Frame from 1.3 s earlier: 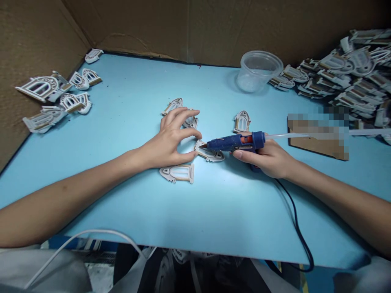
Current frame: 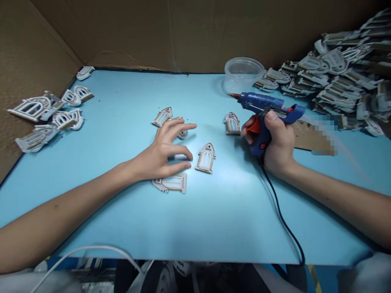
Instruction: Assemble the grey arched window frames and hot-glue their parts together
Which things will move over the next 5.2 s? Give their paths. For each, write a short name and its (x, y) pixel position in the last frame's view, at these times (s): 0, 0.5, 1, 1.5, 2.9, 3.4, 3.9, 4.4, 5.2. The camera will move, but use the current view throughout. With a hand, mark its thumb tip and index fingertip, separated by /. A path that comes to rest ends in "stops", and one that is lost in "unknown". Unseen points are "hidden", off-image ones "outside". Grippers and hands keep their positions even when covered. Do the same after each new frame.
blue hot glue gun: (266, 112) (261, 115) (237, 149) (234, 151) (250, 123) (250, 123) (251, 129) (240, 147) (230, 152)
grey arched window frame: (206, 158) (198, 159) (198, 164) (199, 162) (194, 151) (190, 144) stops
grey arched window frame: (232, 124) (232, 124) (232, 124) (232, 124) (230, 128) (212, 152) (199, 169) (198, 160) (201, 164)
left hand: (188, 161)/(191, 160) (188, 161)/(198, 149) (192, 170)/(195, 152) (192, 166)/(194, 154) (191, 158)/(187, 147) (188, 153)/(189, 150) (194, 169)/(183, 161) (192, 166)/(189, 154) (189, 166)/(193, 157)
right hand: (264, 111)/(252, 129) (259, 115)/(247, 132) (229, 157)/(231, 166) (223, 160)/(234, 167) (241, 125)/(235, 130) (241, 122)/(236, 135) (244, 131)/(237, 143) (232, 151)/(229, 160) (221, 160)/(227, 165)

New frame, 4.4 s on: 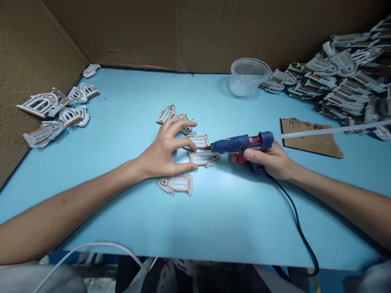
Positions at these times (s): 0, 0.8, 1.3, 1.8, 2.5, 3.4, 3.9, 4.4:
blue hot glue gun: (247, 146) (236, 152) (236, 153) (236, 154) (253, 133) (257, 132) (240, 152) (237, 152)
left hand: (197, 165)/(195, 153) (194, 165)/(199, 156) (196, 166)/(199, 156) (197, 166)/(198, 156) (193, 162)/(198, 156) (196, 174)/(202, 157) (197, 169)/(195, 154) (199, 170)/(196, 154)
right hand: (240, 151)/(235, 160) (228, 160)/(232, 165) (227, 161)/(242, 167) (227, 161)/(239, 167) (247, 133)/(238, 148) (251, 132)/(242, 148) (229, 159)/(239, 166) (227, 159)/(235, 166)

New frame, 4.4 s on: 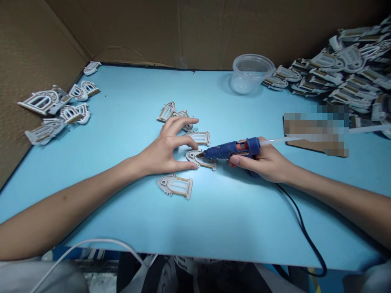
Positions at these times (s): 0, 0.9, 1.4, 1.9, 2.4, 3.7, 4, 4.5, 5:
blue hot glue gun: (236, 151) (241, 148) (237, 151) (236, 149) (267, 121) (335, 131) stops
grey arched window frame: (198, 138) (198, 138) (198, 138) (198, 138) (198, 138) (180, 129) (189, 133) (188, 114) hidden
grey arched window frame: (201, 160) (202, 160) (202, 161) (202, 160) (201, 159) (181, 134) (190, 137) (188, 110) (172, 114)
grey arched window frame: (167, 112) (167, 112) (167, 112) (167, 112) (167, 112) (156, 112) (153, 127) (162, 168) (174, 189)
grey arched window frame: (184, 120) (184, 120) (184, 120) (184, 120) (184, 120) (184, 120) (184, 120) (184, 120) (167, 120)
left hand: (198, 169)/(196, 153) (199, 170)/(196, 154) (199, 169)/(197, 153) (199, 169)/(197, 154) (198, 170)/(197, 151) (163, 124)/(158, 124) (162, 134)/(155, 132) (162, 177)/(166, 166) (156, 120)/(149, 127)
right hand: (227, 158)/(235, 165) (234, 151)/(234, 165) (227, 157)/(234, 166) (225, 157)/(239, 165) (258, 125)/(246, 137) (189, 141)/(191, 137) (199, 140)/(202, 140) (193, 122)/(200, 122) (177, 122)/(177, 116)

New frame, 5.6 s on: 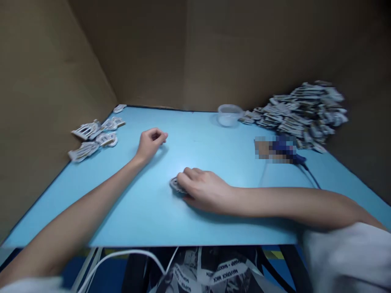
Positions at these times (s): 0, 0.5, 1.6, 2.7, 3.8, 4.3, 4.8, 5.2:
grey arched window frame: (177, 185) (227, 129) (336, 145) hidden (336, 147) stops
grey arched window frame: (178, 191) (223, 134) (328, 151) hidden hidden hidden hidden hidden
grey arched window frame: (178, 189) (224, 132) (330, 149) hidden hidden hidden hidden hidden
grey arched window frame: (177, 187) (228, 130) hidden hidden hidden hidden hidden hidden
clear plastic tub: (229, 115) (229, 115) (229, 115) (229, 115) (224, 113) (223, 133) (222, 129) (221, 133)
grey arched window frame: (117, 122) (117, 122) hidden (109, 124) (137, 121) stops
left hand: (167, 135)/(163, 140) (168, 134)/(165, 138) (167, 134)/(163, 138) (150, 154)/(141, 165) (158, 150)/(149, 159) (160, 150)/(153, 156) (158, 147)/(151, 154) (136, 139)/(132, 130)
right hand: (186, 193)/(181, 186) (229, 139)/(228, 133) (337, 145)/(340, 140) (94, 140)/(101, 122) (228, 115)/(224, 114) (237, 143)/(235, 148) (230, 131)/(225, 135) (222, 133)/(219, 136)

